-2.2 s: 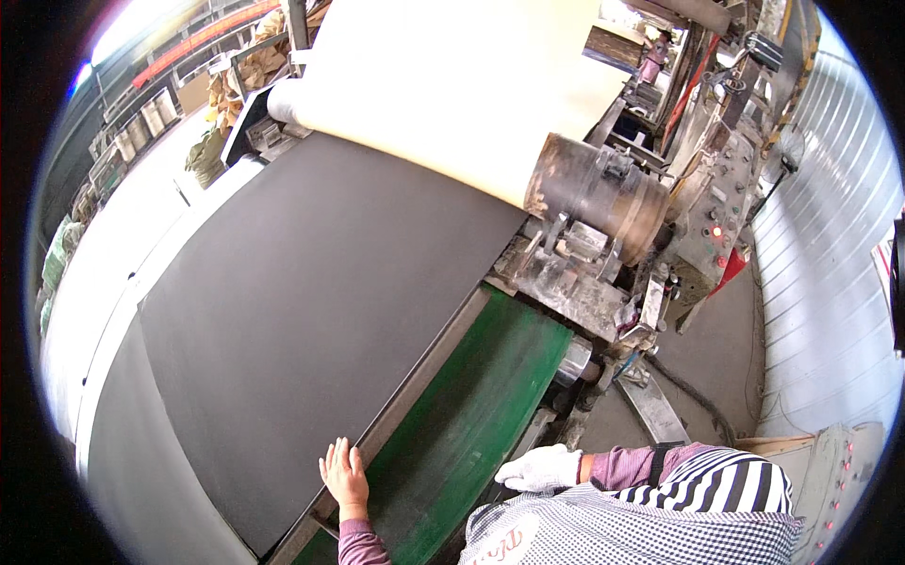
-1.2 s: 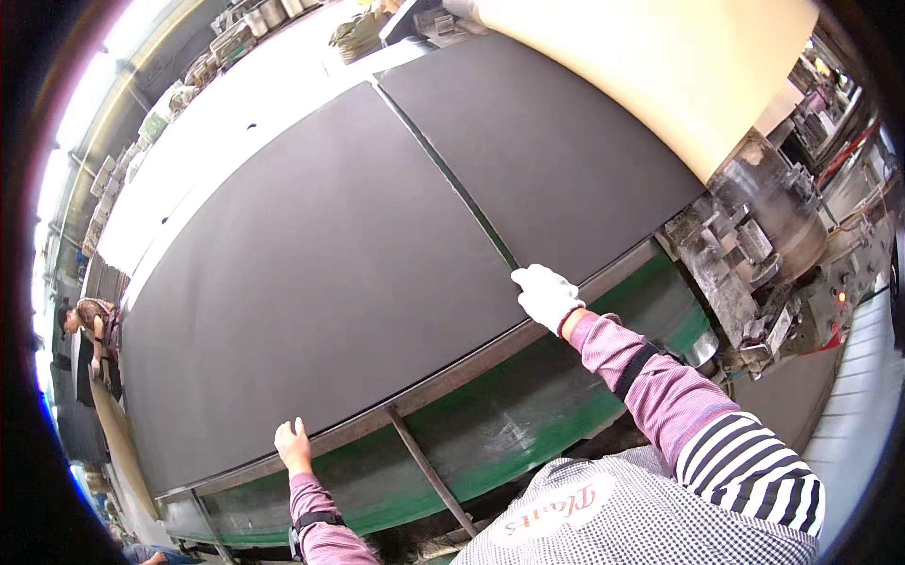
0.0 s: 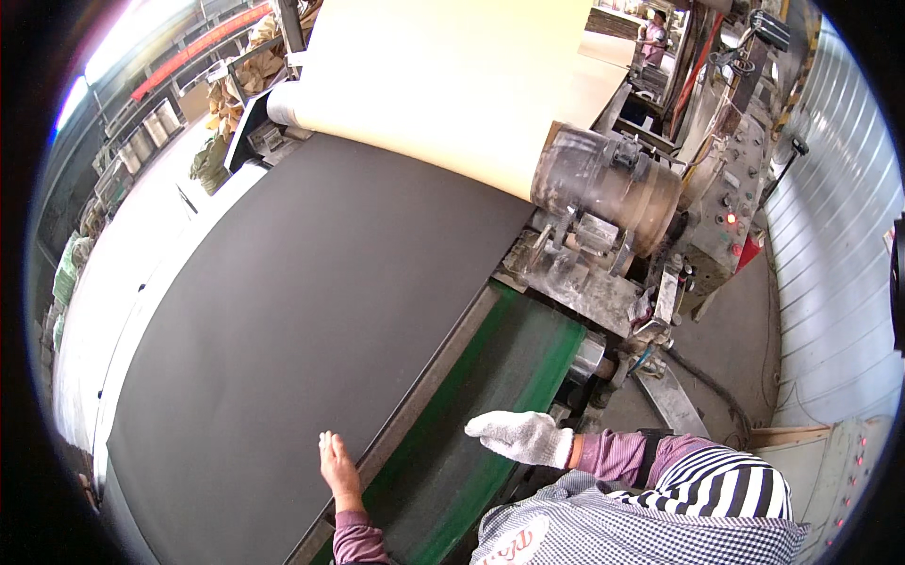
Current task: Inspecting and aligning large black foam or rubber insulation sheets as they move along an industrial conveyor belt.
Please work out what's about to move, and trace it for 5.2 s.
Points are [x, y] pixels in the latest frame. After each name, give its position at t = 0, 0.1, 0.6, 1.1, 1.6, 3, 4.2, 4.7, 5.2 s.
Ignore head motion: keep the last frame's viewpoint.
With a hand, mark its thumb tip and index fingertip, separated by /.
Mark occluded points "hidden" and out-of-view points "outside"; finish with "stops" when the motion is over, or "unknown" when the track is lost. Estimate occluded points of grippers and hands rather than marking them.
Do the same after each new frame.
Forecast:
large black foam sheet: [290, 339] [285, 346] [287, 308] [302, 337] [295, 349] [386, 215] hidden hidden hidden
large black foam sheet: hidden hidden hidden [146, 552] [146, 552] [210, 397] [279, 353] [246, 398] [313, 324]
left hand: [336, 441]/[329, 433] [313, 480]/[306, 480] [344, 456]/[334, 469] [295, 527]/[286, 521] [361, 453]/[340, 457] [314, 536]/[307, 530] [317, 519]/[312, 512] [362, 457]/[346, 457] [339, 476]/[335, 475]
right hand: [484, 442]/[471, 429] [499, 448]/[487, 436] [552, 464]/[545, 455] [566, 457]/[561, 450] [552, 449]/[547, 442] [437, 350]/[418, 313] [535, 455]/[526, 446] [540, 456]/[532, 450] [555, 456]/[548, 449]

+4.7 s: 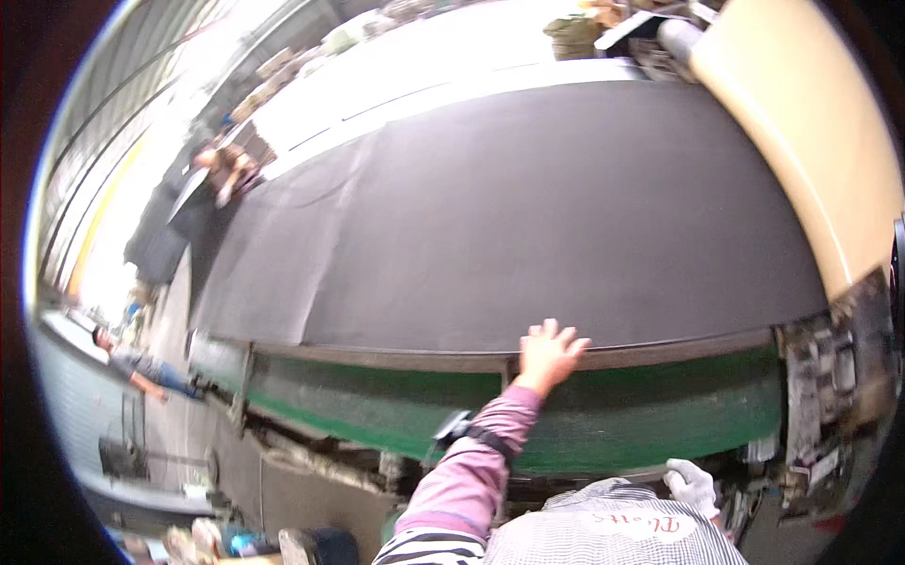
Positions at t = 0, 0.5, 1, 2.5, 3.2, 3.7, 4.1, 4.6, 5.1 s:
large black foam sheet: [559, 219] [669, 224] [639, 223] [795, 214] hidden hidden hidden hidden hidden
large black foam sheet: [276, 254] [276, 254] [276, 254] [692, 226] [611, 220] [522, 234] [609, 229] [642, 235] [659, 221]
large black foam sheet: hidden hidden hidden hidden hidden [453, 233] [453, 233] [453, 233] [405, 237]
left hand: [576, 345]/[559, 332] [538, 339]/[532, 335] [532, 331]/[524, 319] [517, 347]/[513, 341] [458, 345]/[456, 334] [594, 342]/[568, 343] [469, 344]/[464, 342] [575, 352]/[567, 333] [430, 345]/[402, 327]
right hand: [672, 476]/[671, 467] [676, 487]/[674, 478] [667, 388]/[668, 369] [747, 358]/[754, 338] [689, 480]/[692, 466] [680, 496]/[679, 494] [679, 492]/[681, 487] [669, 496]/[672, 491] [577, 347]/[588, 315]

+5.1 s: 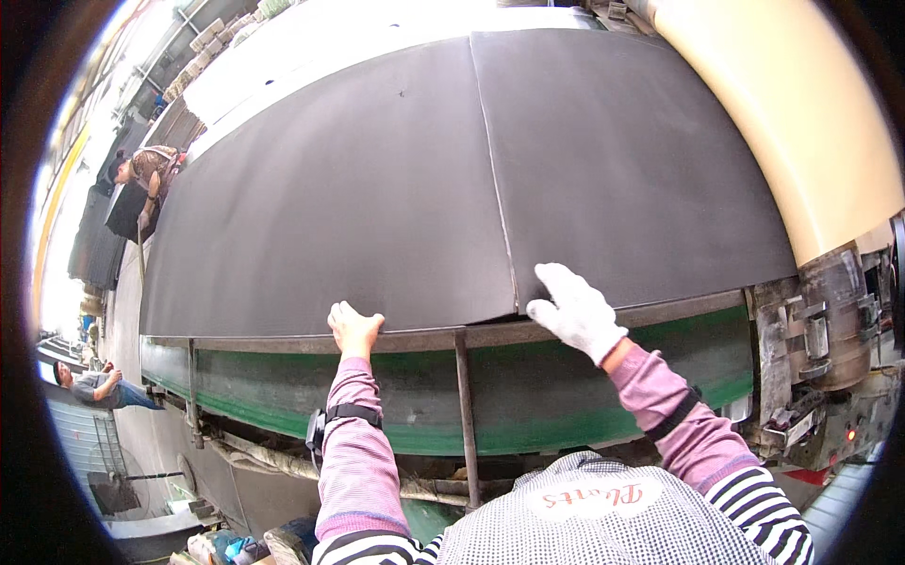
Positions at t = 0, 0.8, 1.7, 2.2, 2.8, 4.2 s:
large black foam sheet: [332, 198] [559, 169] [647, 183] [663, 165] stops
left hand: [375, 316]/[342, 299] [373, 300]/[365, 298] [511, 307]/[504, 302] [529, 294]/[521, 276] [721, 385]/[725, 369] [414, 319]/[391, 303]
right hand: [541, 310]/[550, 272] [646, 270]/[651, 267] [722, 279]/[723, 263] [662, 500]/[666, 485] outside [596, 307]/[597, 271]

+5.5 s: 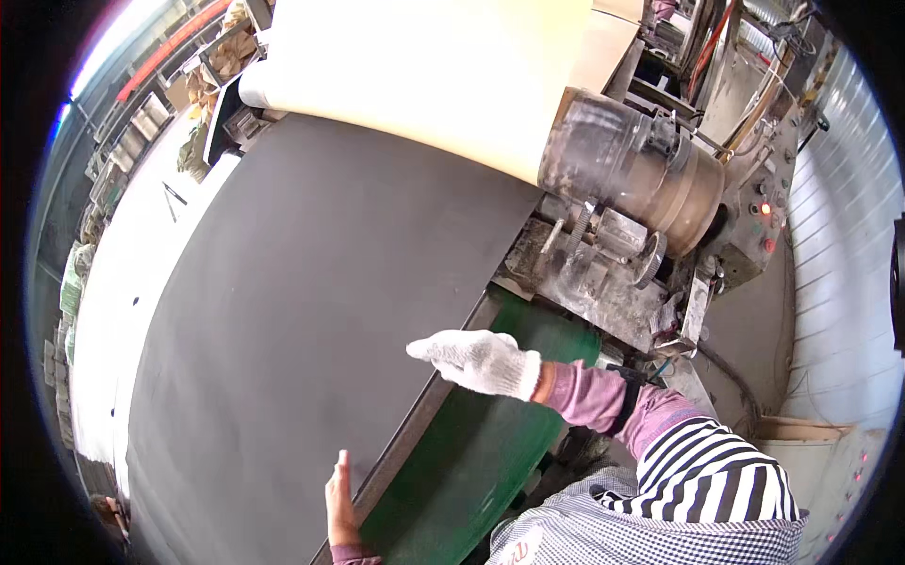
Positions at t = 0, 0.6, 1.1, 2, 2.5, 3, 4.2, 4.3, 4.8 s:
large black foam sheet: [304, 318] [215, 534] [240, 428] [172, 495] [172, 495] [172, 495] hidden hidden hidden
large black foam sheet: hidden outside outside [196, 515] [210, 520] [225, 443] [239, 431] [237, 428] [285, 351]
left hand: [354, 476]/[344, 461] [354, 463]/[340, 473] [347, 491]/[339, 505] [297, 546]/[275, 552] [283, 551]/[278, 559] [319, 537]/[317, 535] [344, 487]/[334, 483] [341, 488]/[332, 485] [329, 493]/[318, 488]
right hand: [440, 362]/[419, 345] [478, 466]/[477, 463] [501, 508]/[505, 491] [339, 487]/[318, 468] [357, 422]/[348, 408] [410, 375]/[396, 340] [545, 434]/[537, 426] [548, 435]/[540, 427] [556, 469]/[555, 455]

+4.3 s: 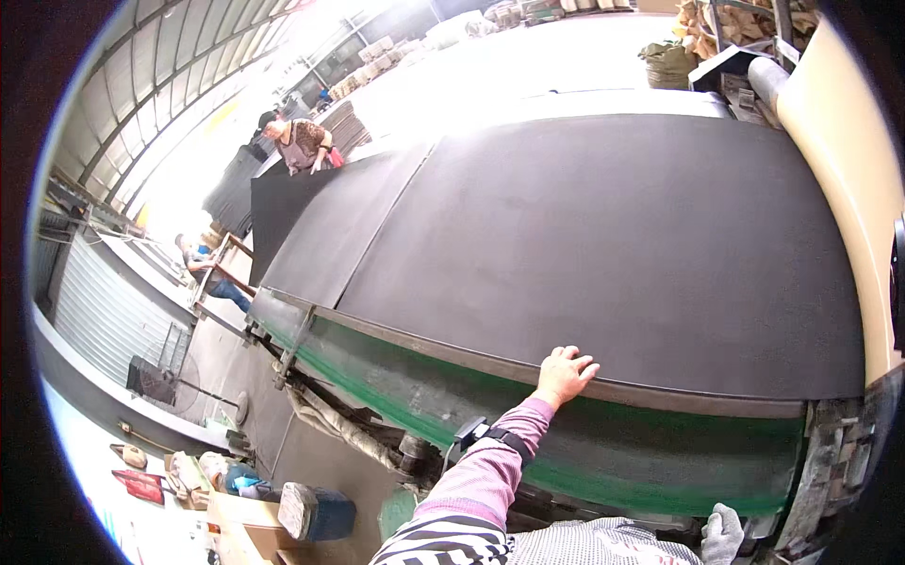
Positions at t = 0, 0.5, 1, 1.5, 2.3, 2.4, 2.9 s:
large black foam sheet: [597, 251] [685, 267] [650, 257] [802, 278] [802, 278] [802, 278] hidden
large black foam sheet: [341, 222] [341, 222] [341, 222] [440, 237] [596, 245] [617, 244] [713, 252]
left hand: [593, 368]/[587, 358] [569, 357]/[567, 345] [559, 352]/[557, 342] [503, 355]/[482, 337] [508, 344]/[503, 343] [533, 347]/[521, 349] [614, 352]/[626, 340]
right hand: [719, 514]/[720, 506] [687, 536]/[692, 530] [701, 450]/[705, 429] [562, 357]/[572, 328] [744, 495]/[757, 482] [784, 547]/[794, 540] unknown

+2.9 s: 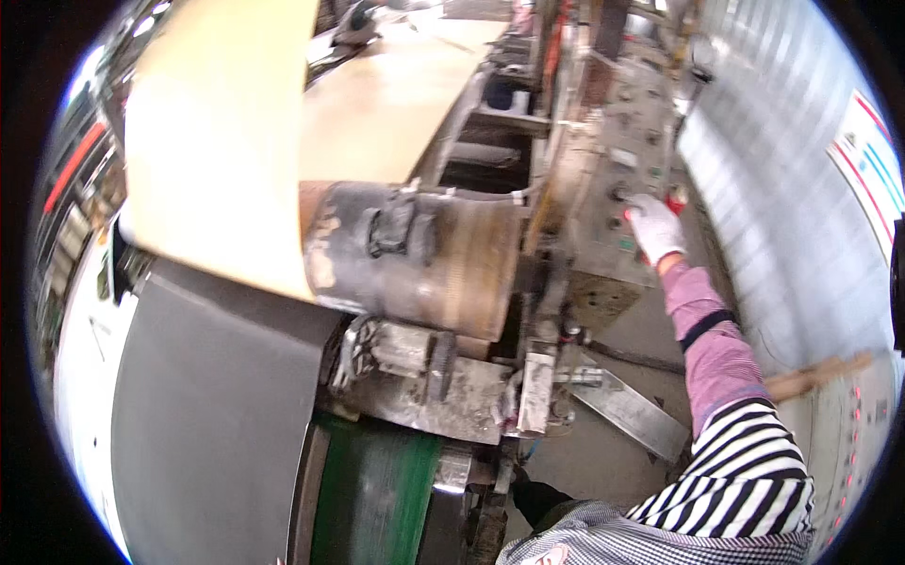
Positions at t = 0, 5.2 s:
large black foam sheet: [205, 438] [217, 406]
left hand: outside/[278, 552] [311, 468]/[306, 453]

